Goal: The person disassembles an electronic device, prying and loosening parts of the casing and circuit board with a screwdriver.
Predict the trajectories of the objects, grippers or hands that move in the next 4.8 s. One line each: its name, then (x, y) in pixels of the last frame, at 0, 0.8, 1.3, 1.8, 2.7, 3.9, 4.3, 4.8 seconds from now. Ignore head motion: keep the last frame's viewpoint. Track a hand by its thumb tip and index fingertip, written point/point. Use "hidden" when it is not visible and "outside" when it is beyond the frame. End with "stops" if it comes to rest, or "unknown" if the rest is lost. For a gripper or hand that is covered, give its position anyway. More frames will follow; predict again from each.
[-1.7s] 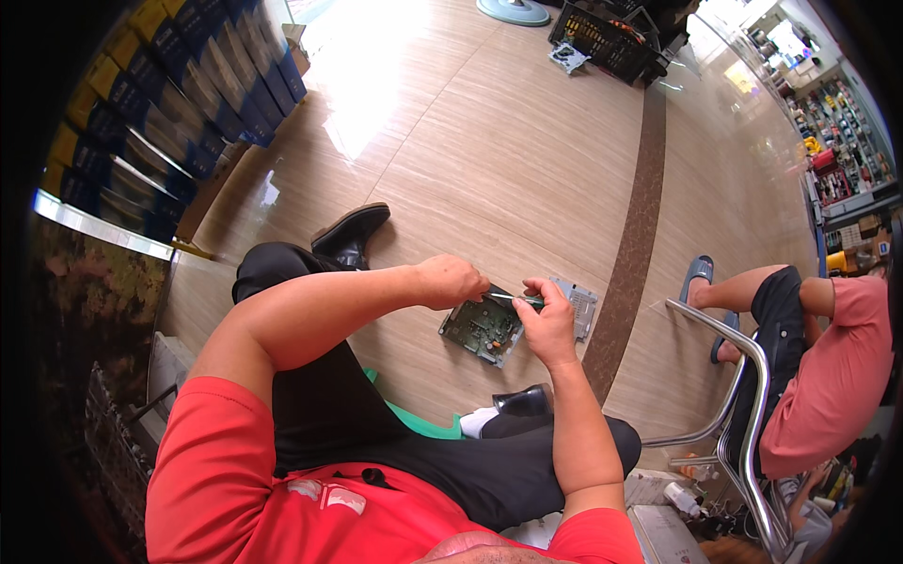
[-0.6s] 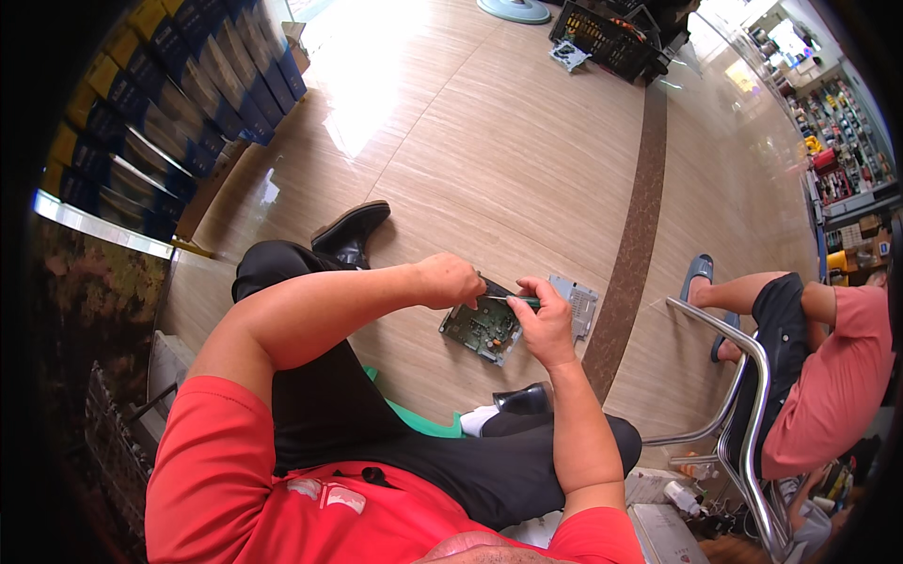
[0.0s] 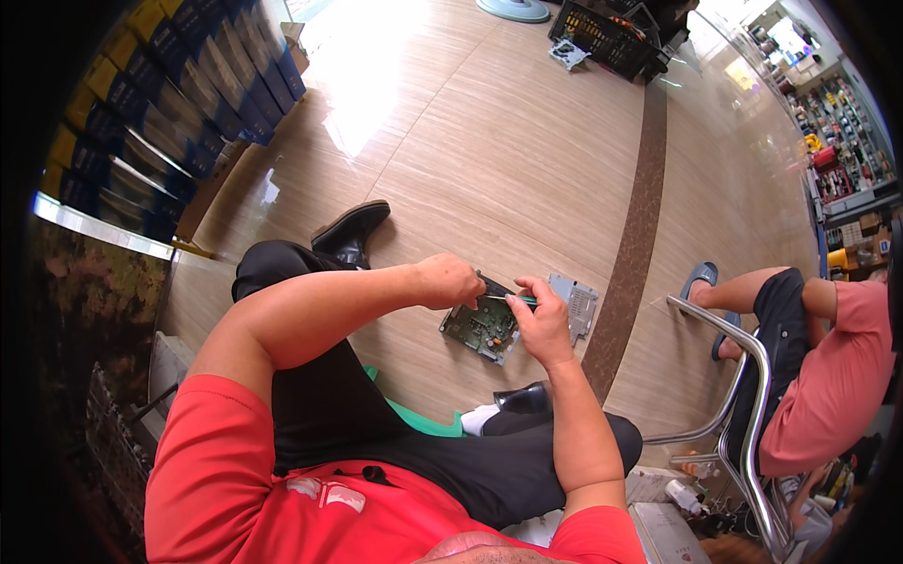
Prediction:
green-handled screwdriver: (514, 299) (513, 300) (512, 299) (511, 298) (515, 289) (520, 285) stops
left hand: (472, 310)/(464, 297) (473, 314)/(464, 300) (471, 306)/(462, 298) (460, 286)/(469, 288) (466, 268)/(479, 267) (494, 261)/(486, 259) (494, 253)/(485, 257) (495, 252)/(484, 263)
right hand: (511, 298)/(520, 283) (510, 301)/(520, 284) (512, 301)/(517, 282) (510, 300)/(516, 287) (518, 293)/(522, 286) (522, 290)/(525, 285) (528, 287)/(531, 281) (529, 287)/(531, 280)

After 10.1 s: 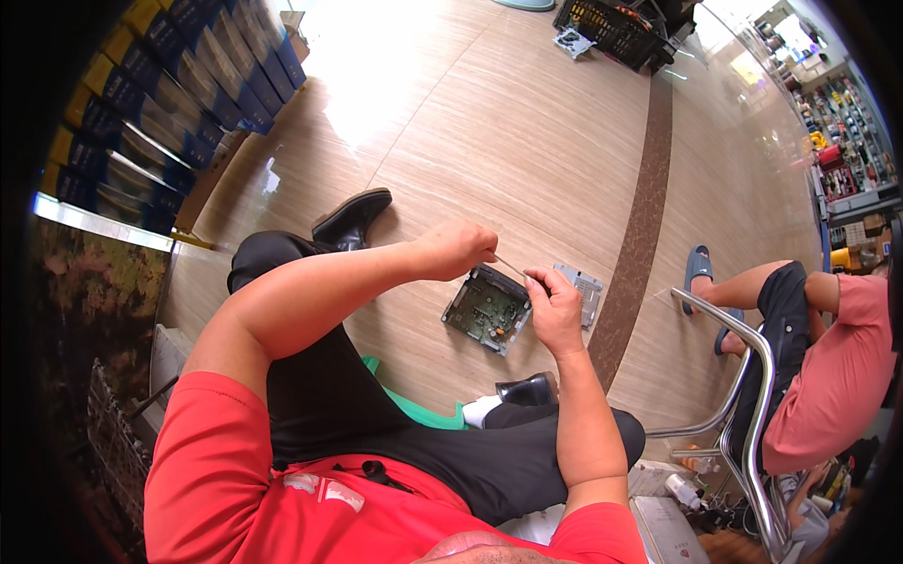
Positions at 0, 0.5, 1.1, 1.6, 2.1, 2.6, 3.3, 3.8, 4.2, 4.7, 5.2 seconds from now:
green-handled screwdriver: (523, 274) (528, 280) (525, 281) (525, 281) (525, 281) (526, 283) (526, 274) (524, 276) (521, 276) (511, 287) (513, 272)
right hand: (529, 280)/(528, 274) (532, 278)/(534, 274) (528, 280)/(534, 273) (528, 280)/(534, 271) (527, 281)/(533, 271) (527, 278)/(532, 273) (525, 277)/(531, 269) (522, 278)/(527, 273) (518, 278)/(522, 273) (507, 293)/(509, 290) (510, 280)/(514, 276)

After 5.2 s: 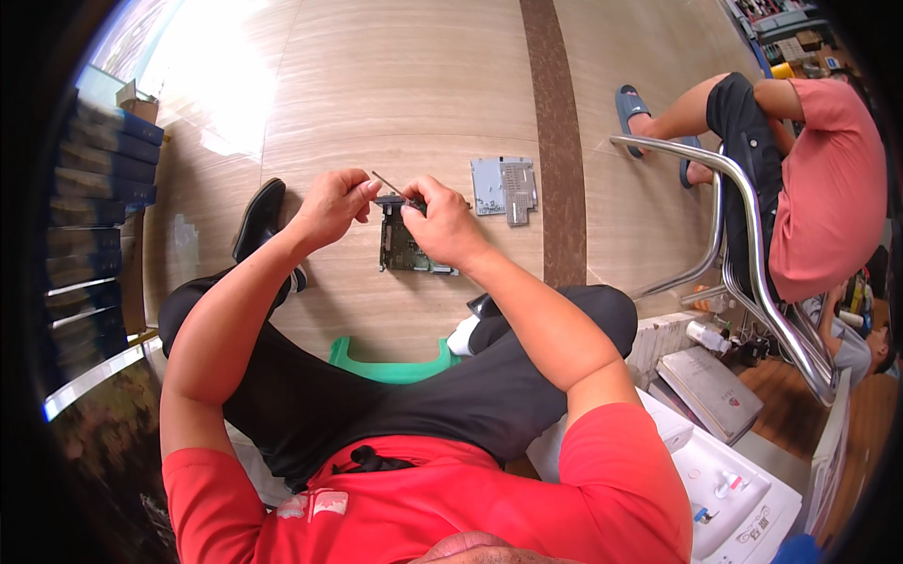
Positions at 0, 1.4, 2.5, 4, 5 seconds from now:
green-handled screwdriver: (404, 196) (403, 199) (418, 198) (484, 212) (482, 211)
left hand: (376, 181)/(368, 199) (410, 182)/(386, 220) (425, 176)/(396, 217) (386, 247)/(370, 248) (386, 265)/(367, 260)
right hand: (403, 206)/(407, 199) (407, 207)/(402, 199) (422, 199)/(419, 190) (497, 213)/(502, 216) (501, 205)/(503, 197)

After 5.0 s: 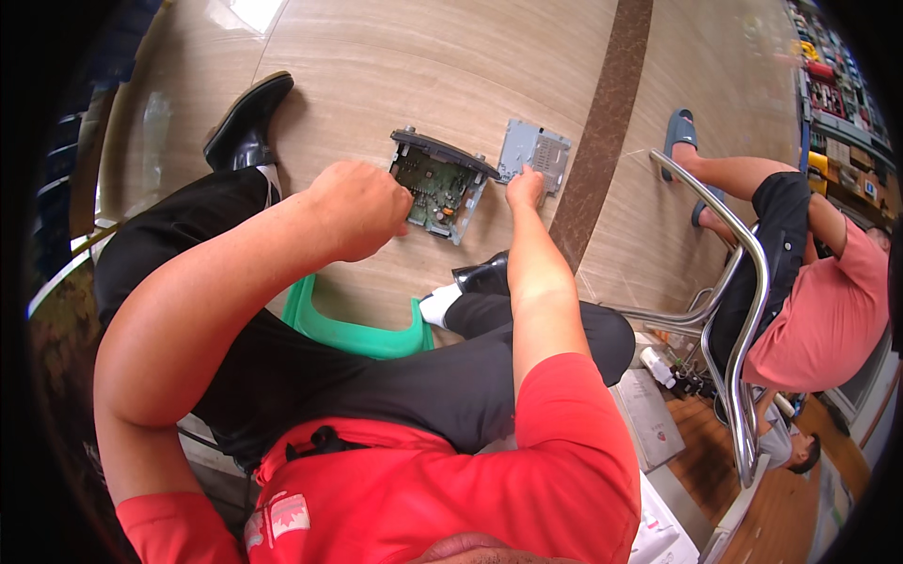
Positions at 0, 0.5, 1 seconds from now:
green-handled screwdriver: (505, 182) (506, 184) (504, 247)
left hand: (396, 233)/(373, 219) (402, 224)/(377, 213) (422, 140)/(395, 119)
right hand: (517, 174)/(523, 166) (515, 171)/(524, 163) (583, 144)/(597, 139)

